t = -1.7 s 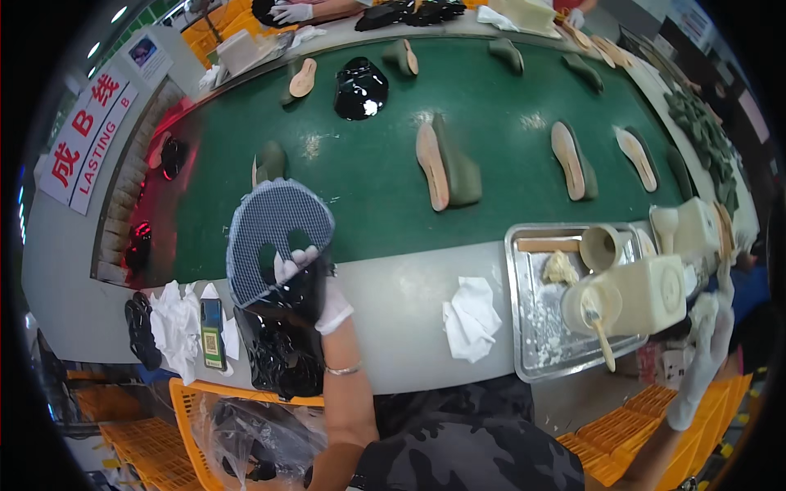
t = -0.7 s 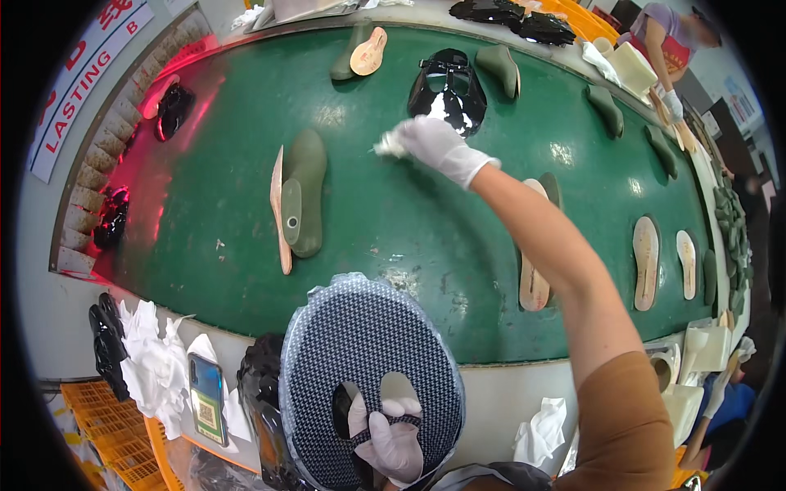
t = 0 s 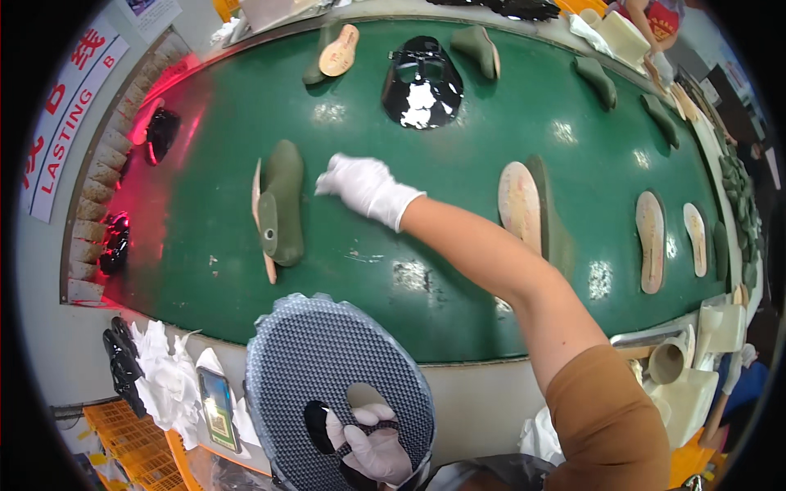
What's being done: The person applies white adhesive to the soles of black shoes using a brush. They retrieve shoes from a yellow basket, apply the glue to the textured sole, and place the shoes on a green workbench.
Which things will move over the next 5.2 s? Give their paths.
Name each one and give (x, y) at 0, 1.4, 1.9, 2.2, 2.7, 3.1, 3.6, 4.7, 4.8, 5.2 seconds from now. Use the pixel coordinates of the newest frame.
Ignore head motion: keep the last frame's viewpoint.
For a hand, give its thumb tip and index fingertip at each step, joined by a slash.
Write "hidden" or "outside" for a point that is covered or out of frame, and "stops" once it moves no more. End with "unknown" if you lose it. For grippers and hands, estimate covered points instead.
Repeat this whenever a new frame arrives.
glossy black shoe upper with mesh lining: (340, 393) (342, 199) (343, 260) stops
glossy black shoe upper with mesh lining: (330, 450) (330, 450) (330, 450) (330, 450) (330, 450) (342, 485) outside (572, 487) (577, 485) outside
wooden-handled glue brush: (644, 451) (644, 451) (644, 451) (644, 451) (644, 451) (644, 451) (641, 450) (669, 457) (678, 461) (685, 480)
small crumpled white rag: (325, 184) (681, 426) (639, 465) (631, 474) (676, 455) (646, 435) (653, 447) hidden hidden hidden
left hand: (349, 432)/(327, 407) (329, 187)/(337, 173) (245, 295)/(245, 267) (293, 465)/(283, 437) (305, 470)/(298, 450) outside outside outside/(584, 471) (565, 488)/(590, 467) (583, 488)/(590, 476)
right hand: (330, 191)/(328, 182) (684, 431)/(690, 408) (632, 474)/(638, 457) (632, 478)/(641, 462) (679, 454)/(682, 451) (645, 439)/(652, 432) (623, 455)/(645, 441) (659, 453)/(660, 441) (671, 458)/(669, 443) (668, 482)/(670, 471)

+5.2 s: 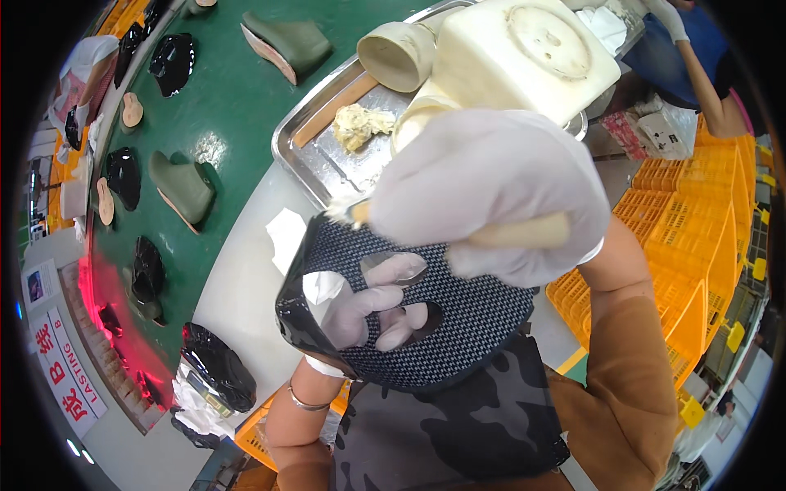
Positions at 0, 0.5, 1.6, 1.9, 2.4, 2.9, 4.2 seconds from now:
glossy black shoe upper with mesh lining: (405, 307) (404, 295) (364, 297) (343, 278) (324, 252) (330, 248) (340, 317)
wooden-handled glue brush: (454, 225) (485, 182) (476, 169) (493, 213) (502, 215) (487, 219) (501, 274)
left hand: (392, 297)/(423, 270) (388, 298)/(417, 267) (343, 316)/(345, 272) (332, 299)/(314, 258) (319, 282)/(290, 249) (332, 281)/(305, 264) (319, 272)/(299, 232)
right hand: (421, 248)/(401, 218) (451, 194)/(450, 189) (519, 151)/(494, 126) (533, 181)/(513, 168) (536, 172)/(522, 159) (484, 193)/(483, 167) (489, 269)/(493, 235)

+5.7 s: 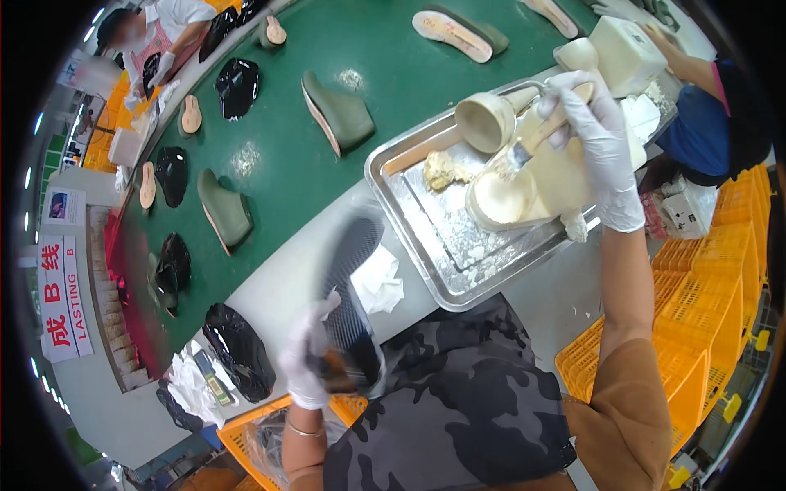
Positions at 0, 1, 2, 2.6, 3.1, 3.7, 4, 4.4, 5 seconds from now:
glossy black shoe upper with mesh lining: (350, 304) (254, 327) (252, 228) (224, 184) (218, 206) (220, 221) stops
glossy black shoe upper with mesh lining: (239, 351) (239, 351) (239, 351) (239, 351) (239, 351) (239, 351) (219, 370) (202, 368) (421, 352)
wooden-handled glue brush: (544, 128) (544, 142) (563, 145) (559, 150) (557, 148) (555, 131) (556, 126) (542, 188) (535, 212)
left hand: (322, 329)/(328, 307) (246, 358)/(235, 324) (241, 250)/(239, 237) (217, 202)/(214, 178) (198, 240)/(197, 220) (244, 372)/(225, 351) (220, 393)/(211, 376) (209, 388)/(193, 373) (402, 371)/(420, 343)
right hand: (571, 88)/(556, 85) (574, 101)/(561, 93) (588, 114)/(580, 109) (585, 117)/(581, 116) (582, 112)/(576, 113) (577, 96)/(566, 91) (583, 90)/(571, 88) (569, 176)/(566, 166) (548, 211)/(538, 200)

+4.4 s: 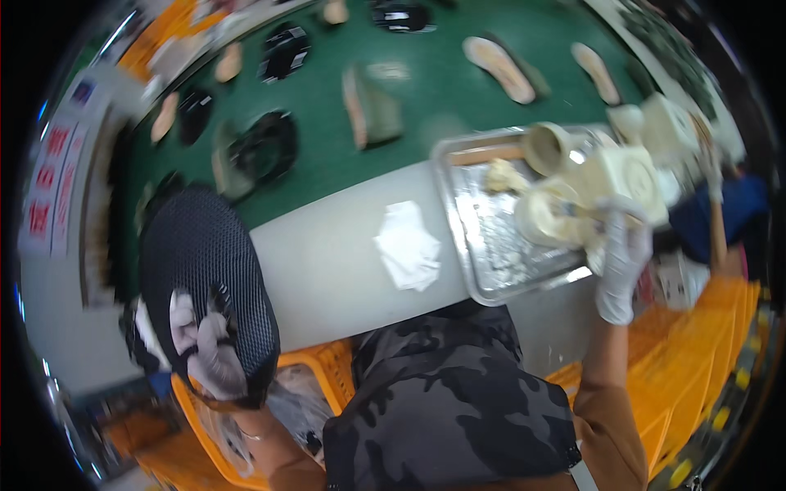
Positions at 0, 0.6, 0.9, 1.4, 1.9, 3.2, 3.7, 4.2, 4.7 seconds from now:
glossy black shoe upper with mesh lining: (209, 295) (458, 331) (477, 303) (491, 317) (475, 302) (445, 264) (451, 235) (449, 254) (405, 274)
wooden-handled glue brush: (589, 214) (581, 230) (612, 225) (582, 240) (598, 224) (587, 256) (581, 264) (577, 267) (571, 270)
left hand: (204, 322)/(189, 300) (431, 348)/(457, 323) (461, 303)/(489, 287) (481, 311)/(500, 299) (458, 301)/(481, 287) (428, 283)/(431, 250) (435, 265)/(427, 229) (456, 276)/(456, 243) (406, 284)/(411, 268)
right hand: (613, 210)/(613, 201) (593, 232)/(585, 221) (632, 233)/(612, 217) (568, 243)/(573, 229) (601, 229)/(592, 221) (611, 252)/(605, 241) (605, 253)/(598, 242) (581, 256)/(592, 239) (566, 272)/(571, 256)

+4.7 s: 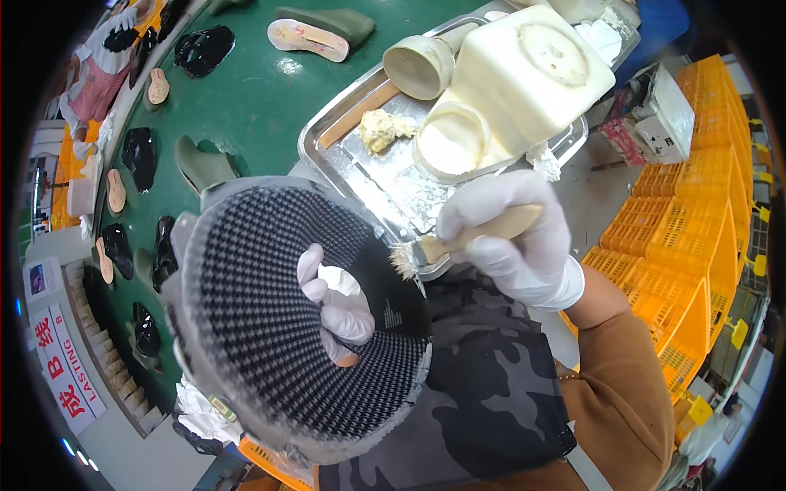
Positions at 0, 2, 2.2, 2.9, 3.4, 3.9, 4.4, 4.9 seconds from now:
glossy black shoe upper with mesh lining: (301, 313) (231, 157) (209, 142) (191, 188) stops
glossy black shoe upper with mesh lining: (225, 364) (225, 364) (225, 364) (225, 364) (227, 362) (192, 397) (310, 325) (384, 326)
wooden-handled glue brush: (467, 239) (498, 76) (501, 78) (510, 70) (505, 57) (470, 132) (447, 184) (404, 255)
left hand: (321, 310)/(303, 305) (223, 184)/(213, 165) (215, 159)/(202, 143) (183, 358)/(169, 348) (232, 392)/(221, 384) (204, 430)/(181, 427) (282, 352)/(288, 311) (354, 325)/(384, 299)
right hand: (458, 249)/(463, 216) (515, 40)/(507, 39) (520, 40)/(513, 40) (535, 31)/(523, 25) (528, 19)/(514, 16) (489, 115)/(485, 105) (459, 190)/(449, 177) (379, 280)/(378, 257)

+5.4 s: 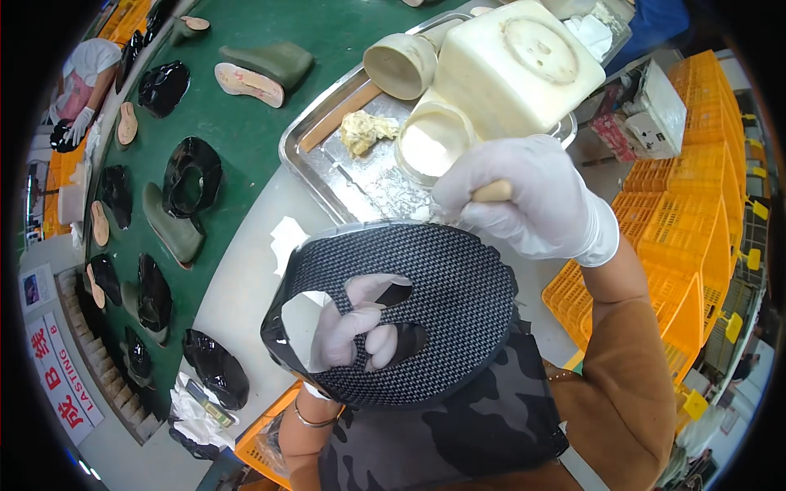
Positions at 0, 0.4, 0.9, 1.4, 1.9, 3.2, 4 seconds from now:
glossy black shoe upper with mesh lining: (391, 313) (376, 313) (348, 292) (357, 286) (353, 259) (344, 239) (313, 292)
wooden-handled glue brush: (467, 199) (478, 182) (499, 189) (507, 139) (506, 174) (502, 200) (495, 239)
left hand: (371, 315)/(399, 284) (353, 318)/(374, 281) (327, 313)/(325, 266) (342, 307)/(339, 271) (349, 288)/(313, 253) (375, 233)/(373, 244) (355, 254)/(357, 272)
right hand: (443, 225)/(448, 203) (485, 171)/(465, 162) (526, 171)/(510, 164) (541, 123)/(523, 105) (540, 127)/(518, 130) (497, 198)/(488, 163) (510, 221)/(503, 199)

